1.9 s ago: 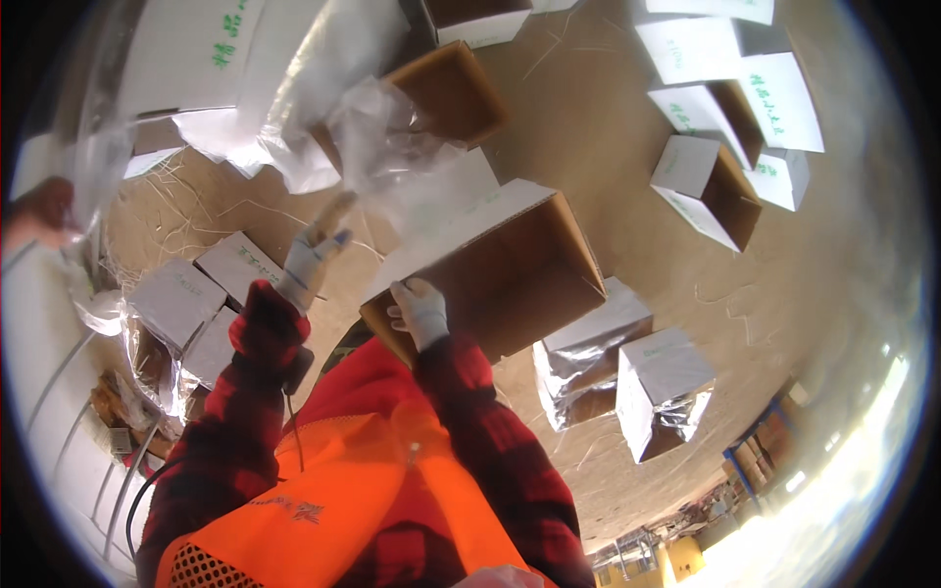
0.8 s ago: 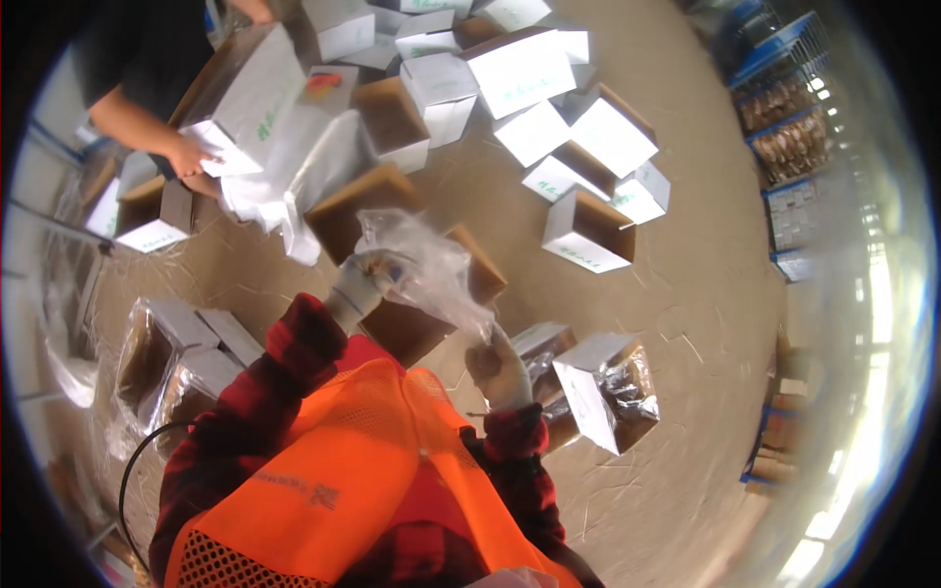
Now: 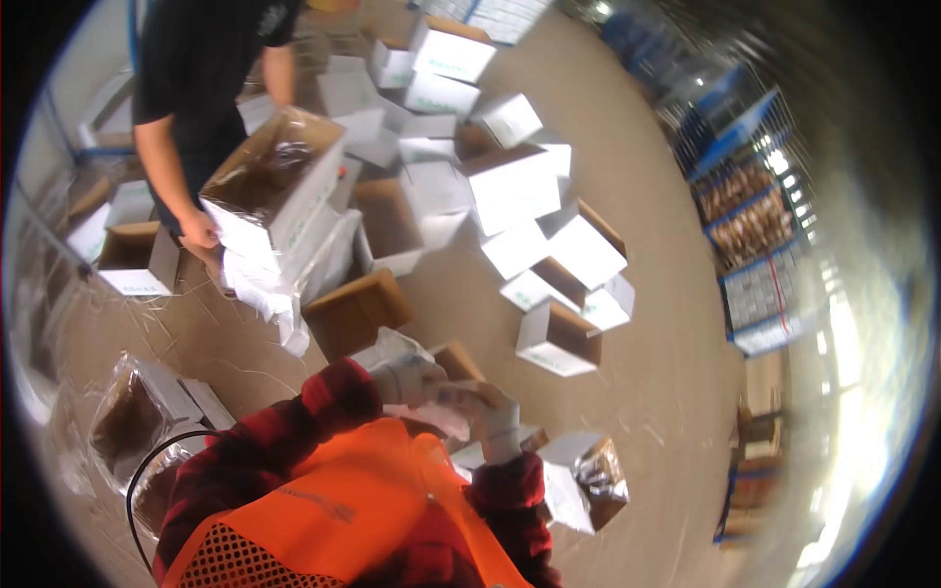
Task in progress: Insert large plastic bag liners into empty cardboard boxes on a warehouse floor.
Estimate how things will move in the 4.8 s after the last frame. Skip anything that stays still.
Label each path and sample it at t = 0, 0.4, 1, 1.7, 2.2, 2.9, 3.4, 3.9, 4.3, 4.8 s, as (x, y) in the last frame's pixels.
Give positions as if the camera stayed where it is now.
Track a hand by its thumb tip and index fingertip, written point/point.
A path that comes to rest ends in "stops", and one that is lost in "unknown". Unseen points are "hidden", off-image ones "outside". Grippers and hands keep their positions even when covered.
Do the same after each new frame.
clear plastic bag liner: (426, 385) (422, 416) (403, 431) (437, 418) (471, 468) (431, 431) (438, 408) (451, 418) (455, 428) (455, 419)
left hand: (427, 387)/(431, 392) (421, 411)/(433, 406) (441, 440)/(456, 426) (410, 387)/(419, 375) (444, 443)/(451, 430) (420, 396)/(421, 380) (460, 413)/(467, 403) (468, 406)/(472, 403) stops
right hand: (455, 396)/(452, 387) (476, 407)/(473, 400) (476, 410)/(469, 415) (535, 398)/(522, 388) (519, 437)/(508, 429) (489, 414)/(486, 414) (479, 408)/(472, 409) (501, 408)/(490, 404) (494, 420)/(486, 422) (491, 410)/(478, 413)

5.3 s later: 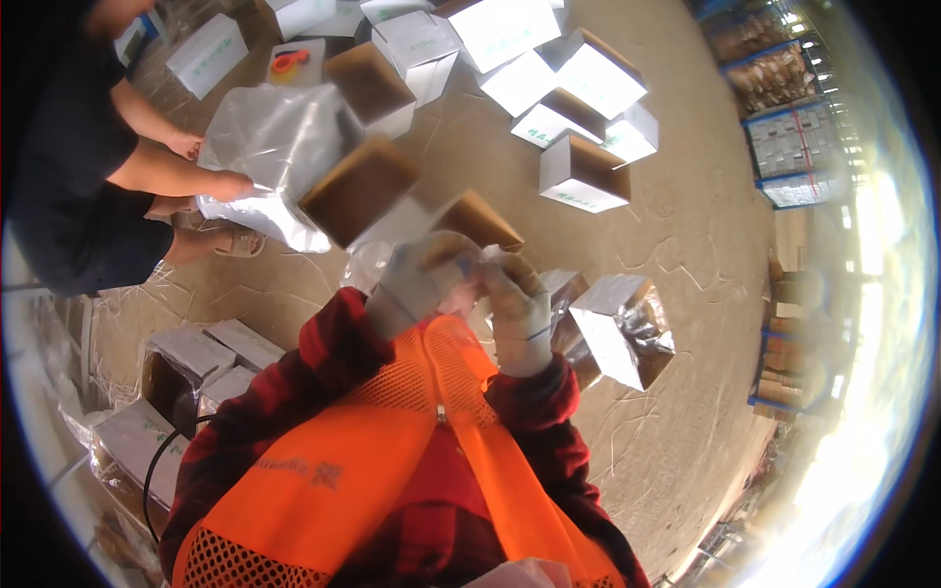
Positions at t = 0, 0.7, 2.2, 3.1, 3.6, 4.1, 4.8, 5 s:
clear plastic bag liner: (448, 287) (431, 277) (439, 266) (425, 274) (574, 248) (453, 284) (453, 261) (482, 230)
left hand: (457, 258)/(466, 255) (405, 223)/(412, 220) (367, 168)/(374, 157) (350, 204)/(362, 193) (443, 137)/(457, 110) (365, 269)/(370, 261) (406, 180)/(409, 179) (442, 153)/(435, 158)
right hand: (481, 267)/(477, 262) (503, 258)/(495, 255) (508, 299)/(505, 281) (532, 305)/(538, 290) (660, 301)/(665, 297) (492, 356)/(488, 354) (527, 301)/(525, 300) (543, 256)/(539, 258)

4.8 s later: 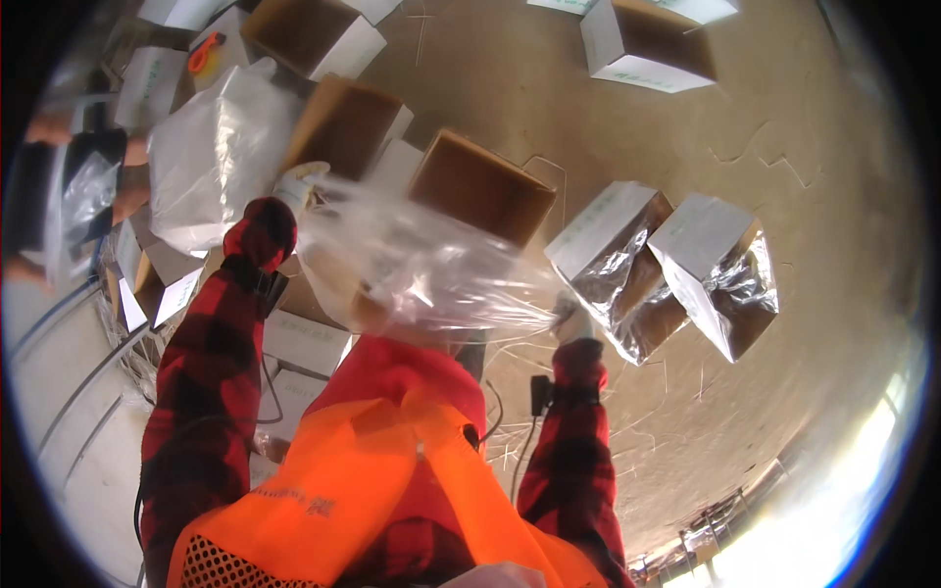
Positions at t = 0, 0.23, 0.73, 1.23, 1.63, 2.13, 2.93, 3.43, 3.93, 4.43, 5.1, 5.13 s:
white cardboard box with green lettering: (448, 235) (448, 235) (448, 235) (448, 235) (448, 235) (448, 235) (459, 245) (459, 225) (475, 214) (471, 242) (639, 423) (645, 412)
clear plastic bag liner: (423, 272) (492, 173) (518, 188) (507, 175) (504, 164) (485, 218) (481, 238) (491, 228) (522, 219) (535, 263) (665, 461) (671, 452)
left hand: (315, 174)/(323, 167) (369, 94)/(365, 105) (371, 208)/(373, 212) (320, 170)/(320, 162) (365, 133)/(375, 137) (363, 233)/(368, 237) (347, 241)/(352, 241) (366, 236)/(369, 235) (394, 176)/(397, 174) (362, 204)/(363, 201) unknown
right hand: (565, 294)/(560, 291) (590, 207)/(583, 211) (521, 273)/(510, 270) (555, 268)/(545, 270) (580, 244)/(571, 242) (487, 324)/(483, 320) (452, 321)/(449, 320) (474, 300)/(472, 302) (532, 213)/(537, 214) (515, 310)/(522, 302) (584, 422)/(582, 418) (592, 417)/(588, 412)

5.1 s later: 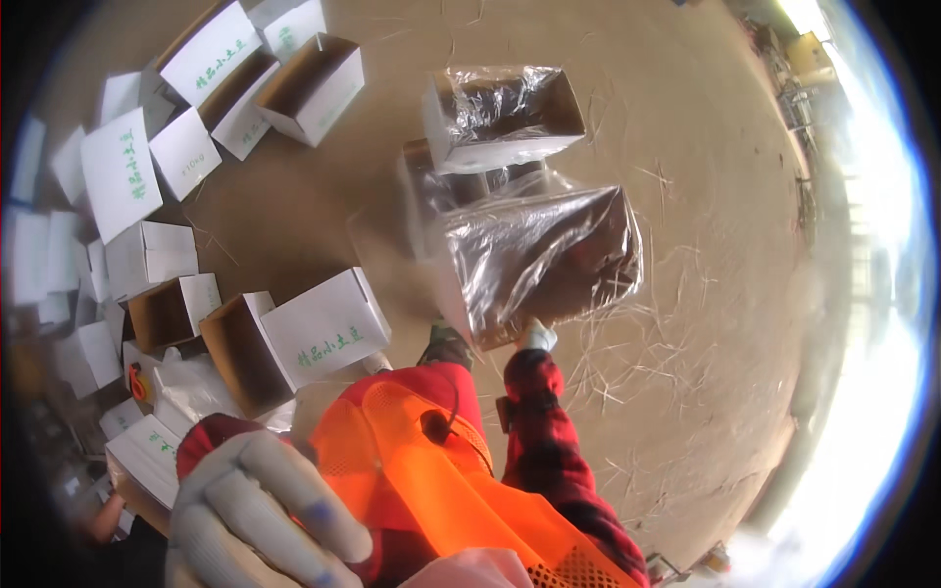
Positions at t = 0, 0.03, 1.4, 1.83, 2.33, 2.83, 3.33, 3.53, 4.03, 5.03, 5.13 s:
white cardboard box with green lettering: (532, 265) (530, 253) (517, 212) (544, 195) (450, 139) stops
clear plastic bag liner: (537, 262) (532, 250) (524, 210) (531, 207) (554, 200) stops
white cardboard box with green lettering: (121, 173) (121, 173) (121, 173) (121, 173) (121, 173) (121, 173) (121, 173) (121, 173) (121, 173) (48, 245) (51, 260)
left hand: outside outside (408, 135)/(399, 133) (424, 155)/(412, 149) unknown
right hand: (522, 315)/(521, 314) (523, 305)/(521, 305) (499, 249)/(502, 256) (514, 248)/(508, 256) (477, 315)/(472, 311) (333, 415)/(333, 402) (286, 399)/(289, 386) (291, 375)/(297, 361) (240, 275)/(246, 276) (104, 196)/(105, 195) (111, 206)/(111, 204)

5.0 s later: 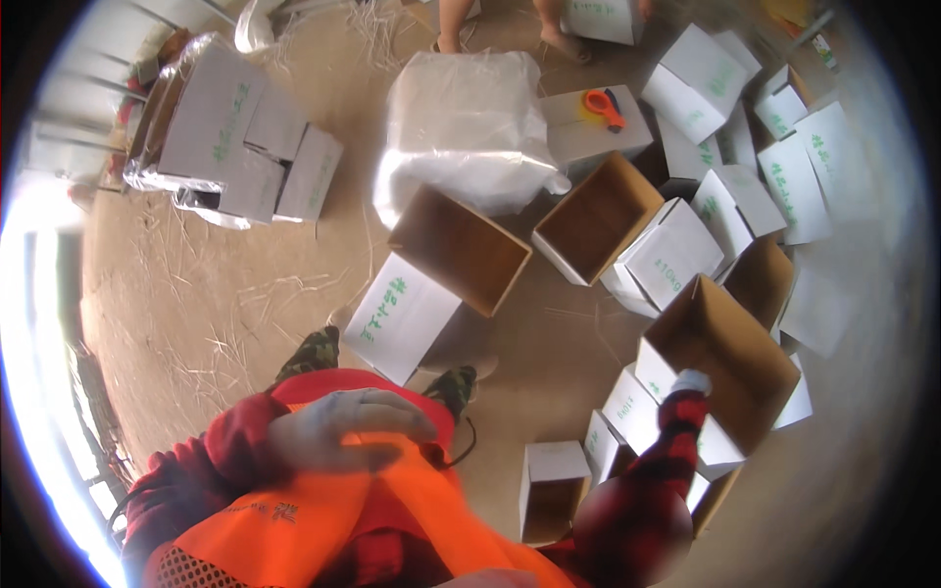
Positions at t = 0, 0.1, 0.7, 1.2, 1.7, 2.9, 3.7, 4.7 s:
white cardboard box with green lettering: (334, 537) (334, 537) (334, 537) (334, 537) (334, 537) (334, 537) (293, 493) (314, 491)
white cardboard box with green lettering: (718, 367) (702, 372) (379, 358) (359, 366) (404, 492) (363, 350) (378, 342) (378, 342)
white cardboard box with plastic lining: (354, 544) (354, 544) (354, 544) (354, 544) (354, 544) (354, 544) (367, 514) (370, 524)
left hand: (383, 450)/(414, 434) (252, 471)/(273, 461) (34, 223)/(30, 231) (172, 262)/(190, 270) (318, 290)/(326, 287) (359, 403)/(377, 395) (373, 482)/(378, 476) (299, 446)/(311, 442)
right hand: (675, 384)/(678, 382) (645, 392)/(650, 390) (286, 374)/(295, 371) (285, 380)/(294, 379) (321, 484)/(331, 481) (268, 464)/(271, 463) (272, 470)/(274, 470) (259, 469)/(263, 464)

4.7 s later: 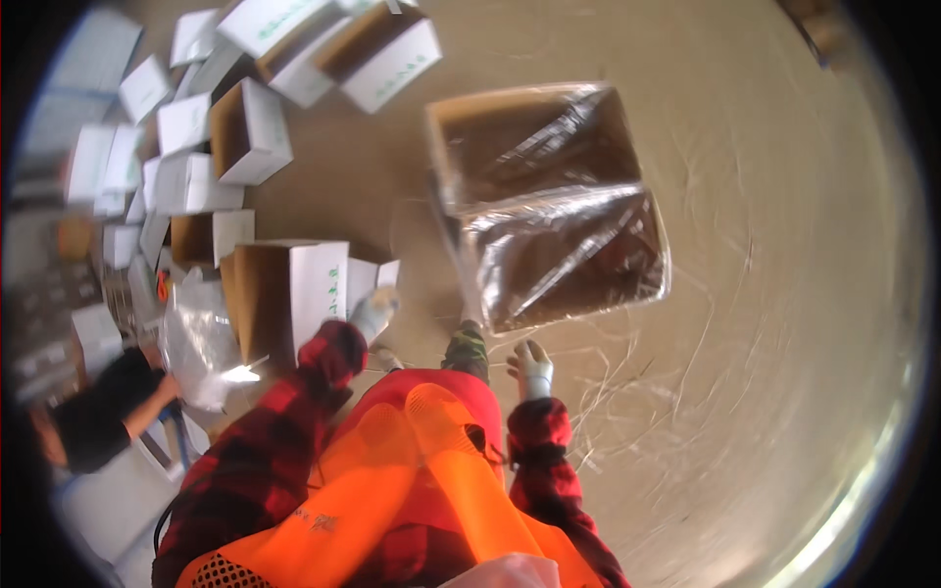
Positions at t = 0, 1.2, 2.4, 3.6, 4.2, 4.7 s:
clear plastic bag liner: hidden (165, 357) (161, 358) (95, 419) (119, 461) (133, 431)
left hand: (387, 305)/(385, 292) (252, 426)/(254, 427) (181, 376)/(182, 375) (112, 432)/(112, 428) (136, 468)/(136, 467) (113, 407)/(112, 397)
right hand: (513, 343)/(515, 339) (285, 361)/(294, 349) (212, 364)/(223, 372) (112, 424)/(102, 409) (148, 503)/(145, 501) (136, 439)/(132, 423)

